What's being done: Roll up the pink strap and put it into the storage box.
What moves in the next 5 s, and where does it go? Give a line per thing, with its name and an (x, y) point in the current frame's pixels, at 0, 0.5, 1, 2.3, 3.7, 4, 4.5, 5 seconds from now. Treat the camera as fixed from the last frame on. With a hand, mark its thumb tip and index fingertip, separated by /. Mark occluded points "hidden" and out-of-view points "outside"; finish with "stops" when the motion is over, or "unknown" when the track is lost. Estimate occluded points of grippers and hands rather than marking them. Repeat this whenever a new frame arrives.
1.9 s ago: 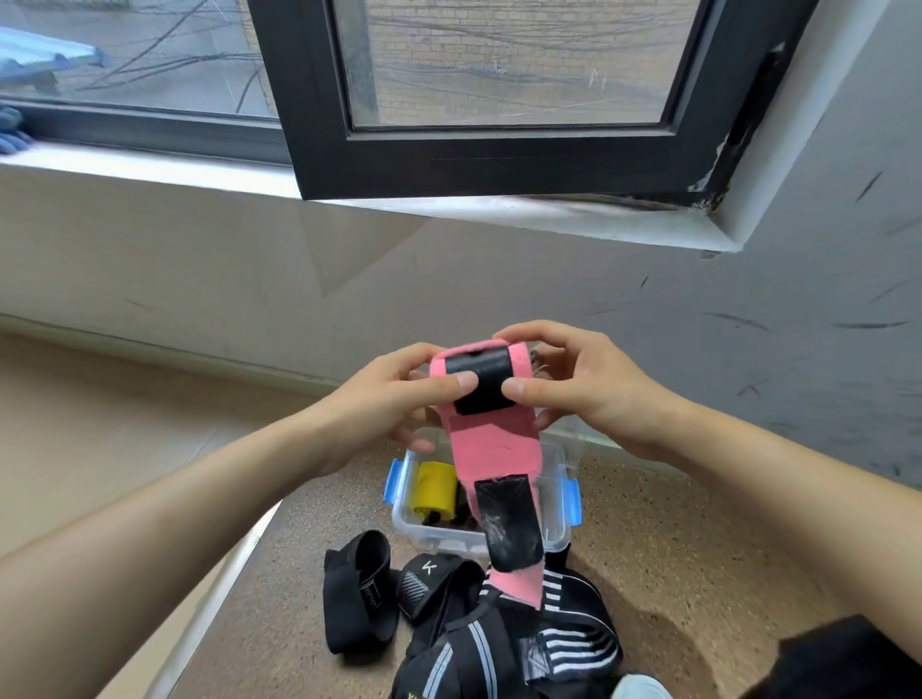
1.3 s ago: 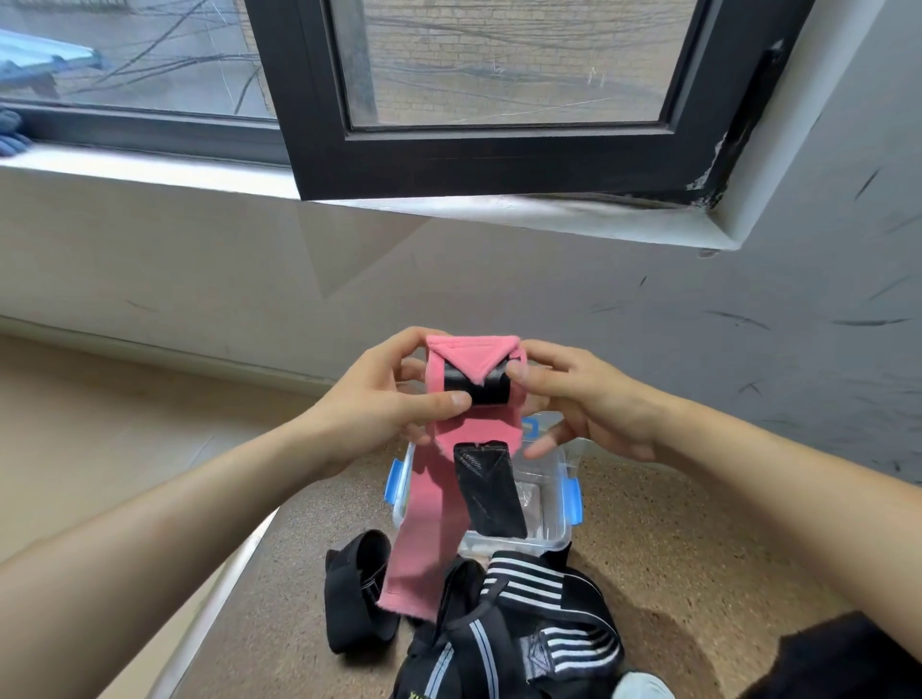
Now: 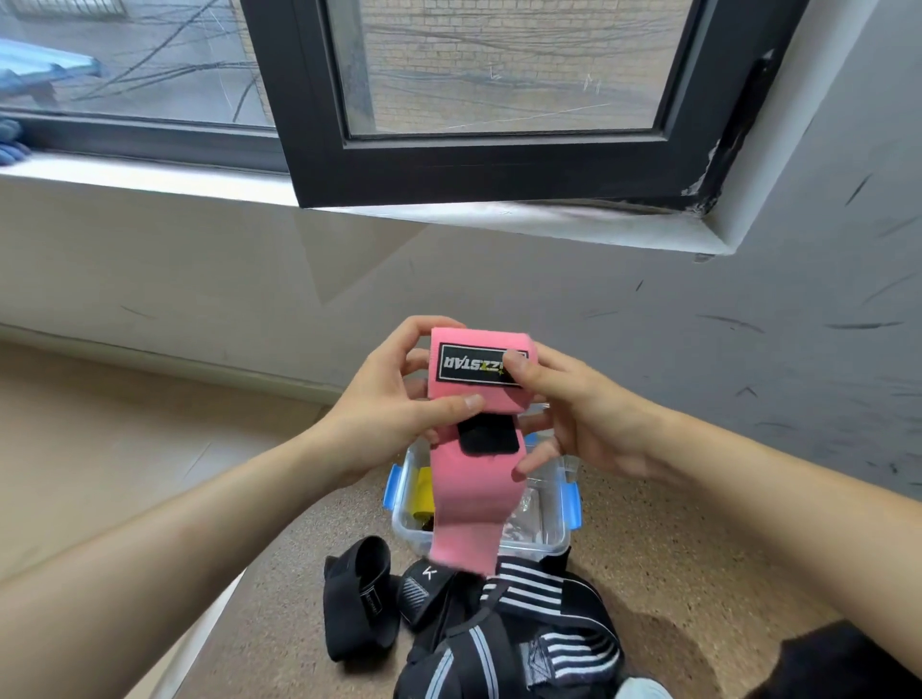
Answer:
pink strap: (478, 396) (480, 404) (478, 398) (489, 387) (485, 382) (486, 383) (513, 456) (505, 485)
left hand: (480, 407)/(462, 338) (482, 365)/(481, 364) (489, 402)/(461, 334) (485, 405)/(472, 340) (459, 376)/(465, 369) (485, 396)/(454, 379) (498, 463)/(484, 456) (473, 533)/(466, 529)
right hand: (495, 361)/(471, 357) (491, 412)/(487, 337) (489, 369)/(472, 355) (503, 367)/(495, 347) (501, 403)/(493, 345) (511, 384)/(504, 369) (506, 458)/(521, 442) (494, 493)/(507, 466)

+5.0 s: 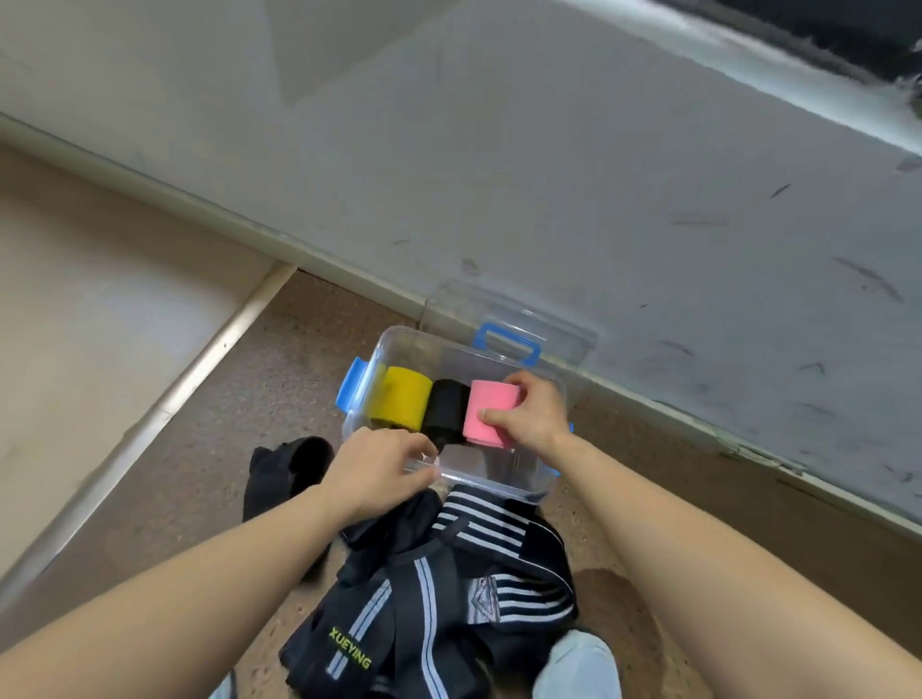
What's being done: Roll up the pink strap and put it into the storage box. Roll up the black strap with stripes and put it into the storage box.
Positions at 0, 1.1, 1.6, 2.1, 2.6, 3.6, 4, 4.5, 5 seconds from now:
pink strap: (491, 412) (493, 421) (507, 455) stops
black strap with grey stripes and yellow lettering: (354, 634) (354, 634) (354, 634) (339, 649) (293, 641) (320, 544) (298, 607) (346, 654) outside
black strap with grey stripes: (429, 620) (429, 620) (429, 620) (420, 626) (464, 566) (482, 577) (489, 574) (476, 607) (519, 567)
left hand: (443, 465)/(434, 454) (439, 466)/(434, 457) (421, 612)/(414, 541) (386, 580)/(378, 567) (338, 557)/(324, 537) (325, 401)/(321, 407) (341, 468)/(337, 469) (400, 532)/(393, 535) (481, 547)/(483, 528)
right hand: (476, 419)/(498, 389) (484, 450)/(479, 421) (476, 590)/(473, 547) (409, 613)/(416, 578) (488, 556)/(486, 544) (352, 627)/(345, 605) outside/(467, 631) (471, 659)/(479, 579) (504, 613)/(515, 528)

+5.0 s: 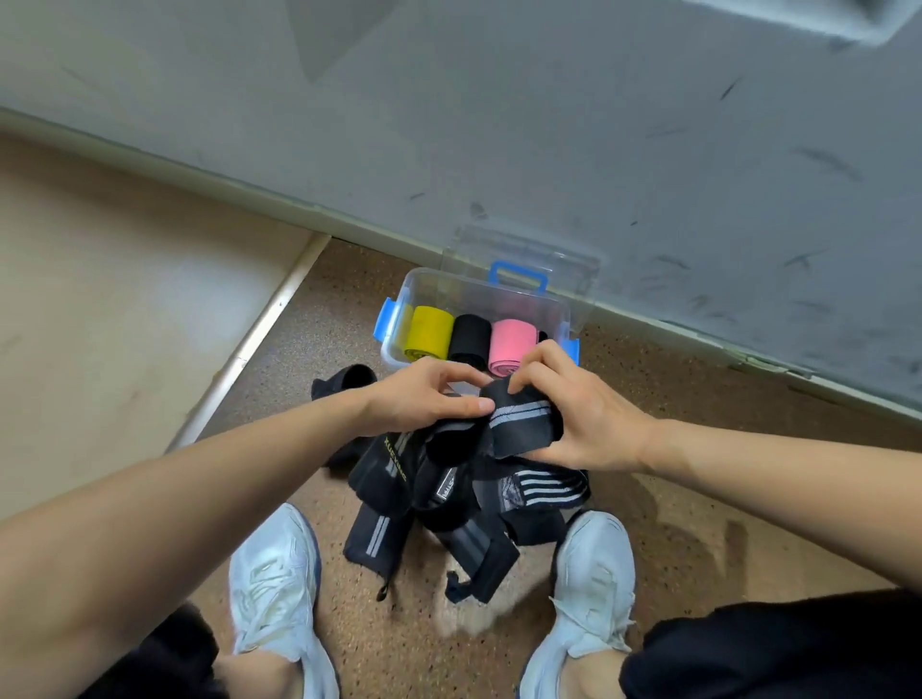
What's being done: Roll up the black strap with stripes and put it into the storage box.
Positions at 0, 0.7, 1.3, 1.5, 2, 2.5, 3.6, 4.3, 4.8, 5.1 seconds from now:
black strap with grey stripes and yellow lettering: (389, 468) (377, 404) (312, 350) (301, 365) (283, 374) (359, 390) (375, 363) (398, 332) (411, 379) (406, 344)
black strap with grey stripes: (520, 418) (571, 352) (536, 364) (539, 353) (512, 345) (480, 397) (461, 503) (485, 414) (483, 443) (524, 451)
left hand: (489, 405)/(493, 398) (510, 317)/(502, 319) (441, 263)/(408, 279) (428, 275)/(395, 294) (382, 272)/(362, 289) (481, 325)/(464, 343) (367, 143)/(367, 178) (365, 226)/(345, 240) (440, 352)/(433, 354) (401, 273)/(389, 281)
right hand: (508, 445)/(513, 386) (579, 331)/(586, 330) (589, 423)/(582, 398) (612, 420)/(599, 383) (659, 360)/(665, 357) (510, 342)/(502, 262) (438, 448)/(434, 453) (476, 371)/(466, 372) (468, 396)/(455, 390) (496, 412)/(496, 416)

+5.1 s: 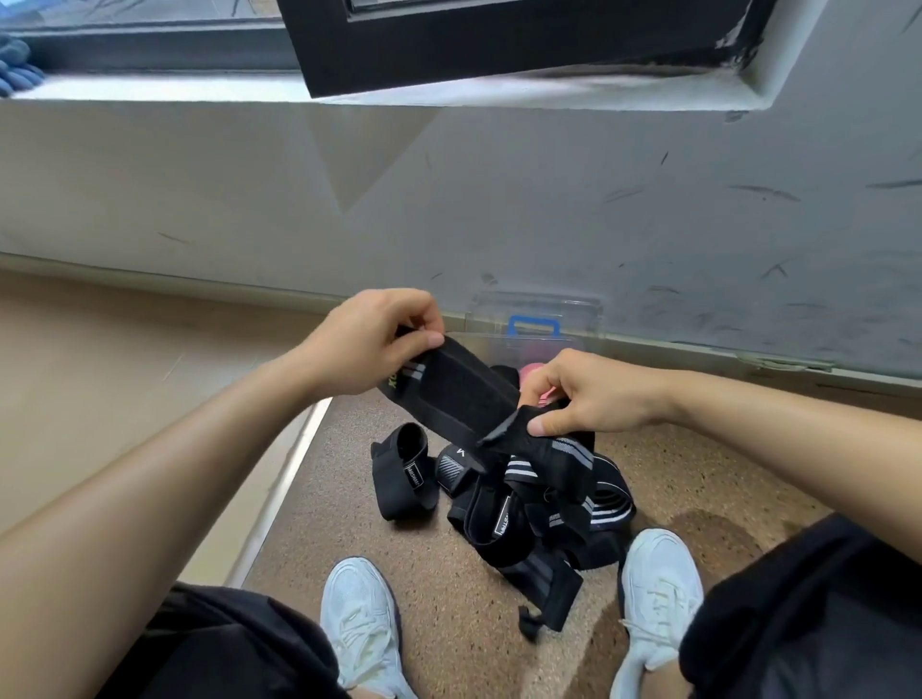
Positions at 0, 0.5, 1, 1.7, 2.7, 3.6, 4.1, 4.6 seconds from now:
black strap with grey stripes and yellow lettering: (449, 389) (471, 429) (471, 340) (459, 342) (403, 354) (473, 317) (469, 311) (486, 281)
black strap with grey stripes: (555, 457) (558, 435) (545, 369) (528, 390) (600, 382) (525, 397) (512, 398) (524, 393)
left hand: (440, 336)/(432, 343) (475, 396)/(473, 396) (450, 304)/(453, 296) (434, 293)/(430, 278) (380, 308)/(374, 288) (470, 330)/(453, 282) (477, 335)/(455, 285) (496, 336)/(473, 277)
right hand: (527, 429)/(527, 432) (534, 392)/(524, 391) (544, 300)/(559, 317) (530, 316)/(552, 334) (583, 307)/(601, 320) (524, 315)/(528, 340) (502, 329)/(491, 306) (522, 320)/(535, 292)

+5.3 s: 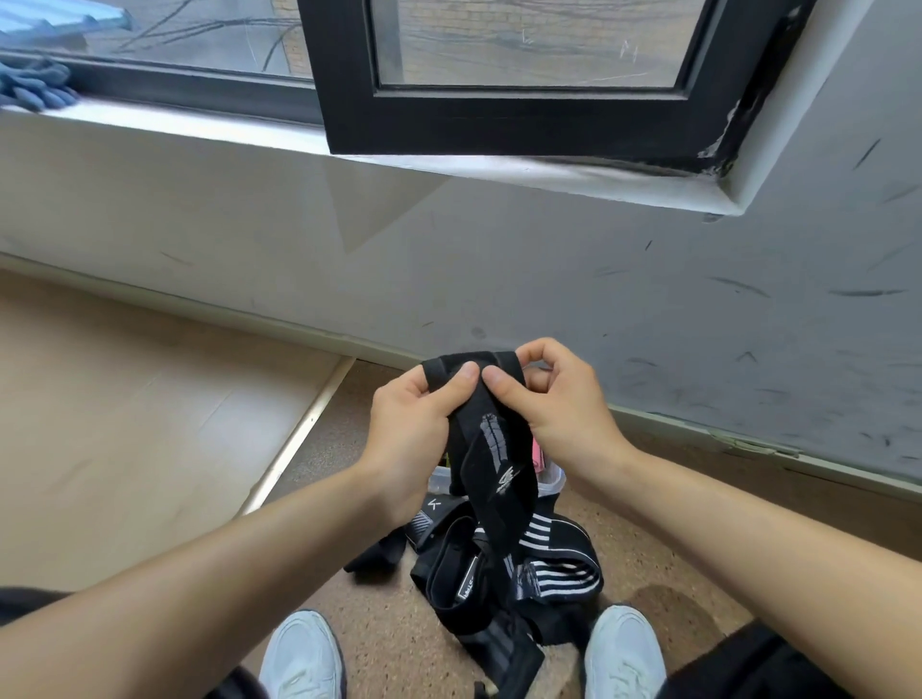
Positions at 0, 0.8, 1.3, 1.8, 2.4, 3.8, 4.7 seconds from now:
black strap with grey stripes and yellow lettering: (461, 368) (471, 431) (495, 392) (479, 393) (519, 387) (500, 338) (516, 337)
black strap with grey stripes: (500, 468) (559, 499) (586, 518) (515, 543) (529, 569) (506, 509) (512, 499)
left hand: (468, 366)/(482, 372) (464, 433)/(461, 424) (449, 381)/(452, 385) (472, 343)/(477, 337) (499, 345)/(503, 293) (498, 291)/(500, 279) (509, 293)/(507, 277)
right hand: (489, 374)/(511, 372) (547, 371)/(537, 367) (574, 393)/(572, 393) (513, 358)/(507, 333) (531, 296)/(515, 316) (530, 286)/(521, 265) (537, 295)/(533, 265)

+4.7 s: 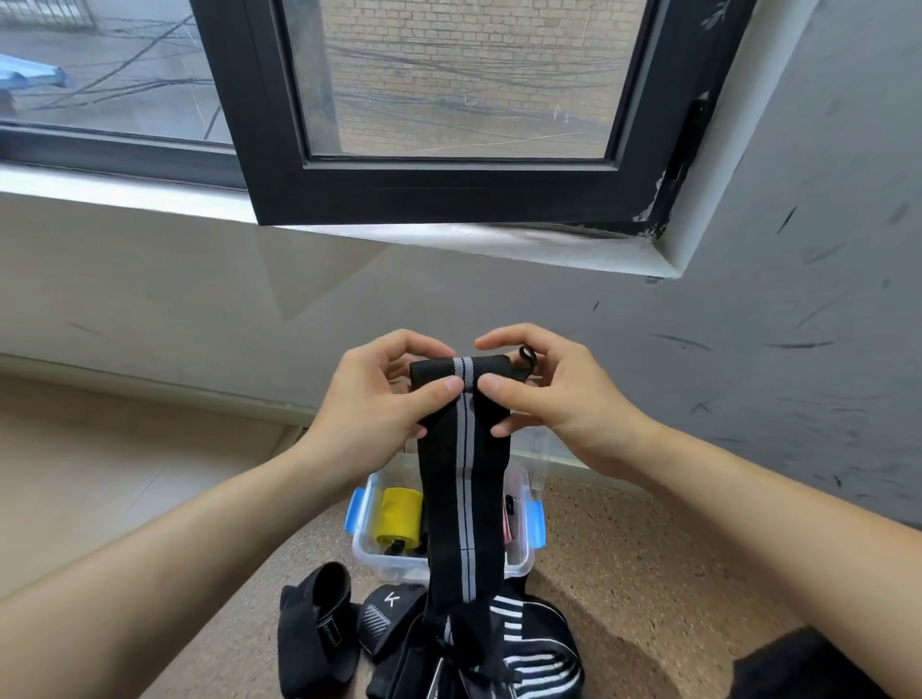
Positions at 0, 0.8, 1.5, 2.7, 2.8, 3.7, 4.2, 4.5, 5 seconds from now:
black strap with grey stripes and yellow lettering: (464, 432) (465, 433) (467, 423) (467, 409) (465, 403) (461, 393) (464, 379) (461, 380) (458, 394)
black strap with grey stripes: (468, 641) (472, 637) (472, 625) (472, 638) (466, 621) (463, 632) (477, 596) (445, 568) (438, 561)
left hand: (454, 383)/(450, 365) (457, 387)/(458, 365) (457, 371)/(465, 373) (454, 384)/(459, 361) (456, 389)/(459, 358) (457, 388)/(458, 363) (462, 382)/(468, 360) (455, 374)/(463, 365) (453, 396)/(459, 336)

